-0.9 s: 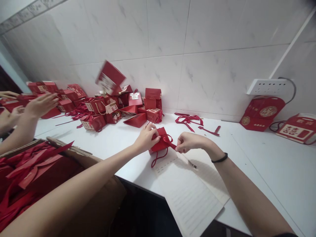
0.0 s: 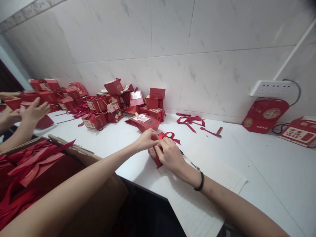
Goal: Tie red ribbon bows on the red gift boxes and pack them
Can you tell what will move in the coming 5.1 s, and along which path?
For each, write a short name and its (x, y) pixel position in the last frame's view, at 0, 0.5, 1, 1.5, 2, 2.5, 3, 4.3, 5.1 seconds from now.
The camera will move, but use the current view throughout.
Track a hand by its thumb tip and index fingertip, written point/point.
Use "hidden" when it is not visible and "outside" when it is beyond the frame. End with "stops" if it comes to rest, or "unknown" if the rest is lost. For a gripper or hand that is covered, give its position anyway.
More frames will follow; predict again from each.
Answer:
red gift box with ribbon bow: (158, 150) (160, 147) (164, 153) (165, 154) (165, 155) (165, 154) (162, 153) stops
left hand: (161, 141)/(159, 143) (158, 141)/(158, 143) (161, 141)/(160, 143) (162, 143)/(161, 144) (163, 143)/(161, 144) (158, 137)/(153, 141) (156, 134)/(152, 139) (155, 138)/(156, 136) (155, 137)/(155, 136)
right hand: (156, 146)/(158, 149) (153, 150)/(155, 156) (165, 136)/(169, 140) (172, 146)/(183, 148) (177, 143)/(184, 146) (167, 137)/(173, 141) stops

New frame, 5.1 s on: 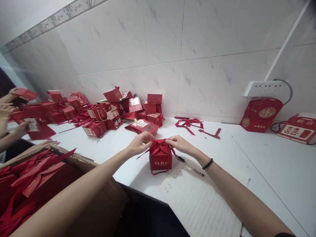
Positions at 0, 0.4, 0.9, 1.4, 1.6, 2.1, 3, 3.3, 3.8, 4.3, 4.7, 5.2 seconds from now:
left hand: (153, 142)/(154, 141) (155, 141)/(154, 143) (156, 139)/(156, 142) (156, 140)/(157, 142) (155, 140)/(157, 142) (156, 140)/(155, 141) (155, 144)/(152, 147) (156, 143)/(153, 146) (155, 142)/(153, 146) (155, 137)/(158, 143) (154, 142)/(156, 142) (154, 140)/(159, 139)

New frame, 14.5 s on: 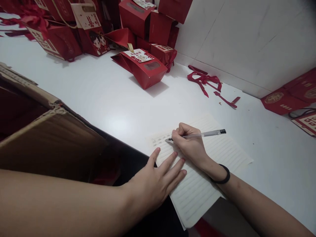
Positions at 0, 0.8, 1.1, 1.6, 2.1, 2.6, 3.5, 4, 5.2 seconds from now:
clear pen with black ends: (197, 136) (195, 134) (197, 134) (199, 134) (241, 125) (212, 125) (200, 123) stops
red gift box with white tag and gold clip: (141, 67) (141, 67) (141, 67) (141, 67) (141, 67) (139, 64) (144, 87) (142, 95) (132, 108)
lined paper sheet: (190, 178) (190, 178) (190, 178) (190, 178) (182, 154) (184, 167) stops
left hand: (171, 188)/(186, 173) (170, 188)/(185, 174) (172, 188)/(185, 174) (172, 188)/(185, 173) (175, 176)/(184, 165) (135, 65)/(132, 72) (133, 91)/(140, 68) (135, 99)/(142, 74) (125, 67)/(139, 50)
right hand: (173, 132)/(186, 140) (174, 134)/(186, 139) (176, 132)/(187, 139) (177, 132)/(189, 138) (209, 107)/(198, 114) (195, 113)/(192, 113) (200, 120)/(192, 106) (156, 62)/(163, 79) (141, 83)/(144, 85)

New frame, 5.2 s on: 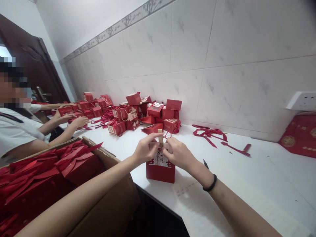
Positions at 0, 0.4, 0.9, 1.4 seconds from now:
right hand: (165, 148)/(166, 149) (164, 147)/(163, 148) (163, 146)/(164, 142) (165, 144)/(165, 140)

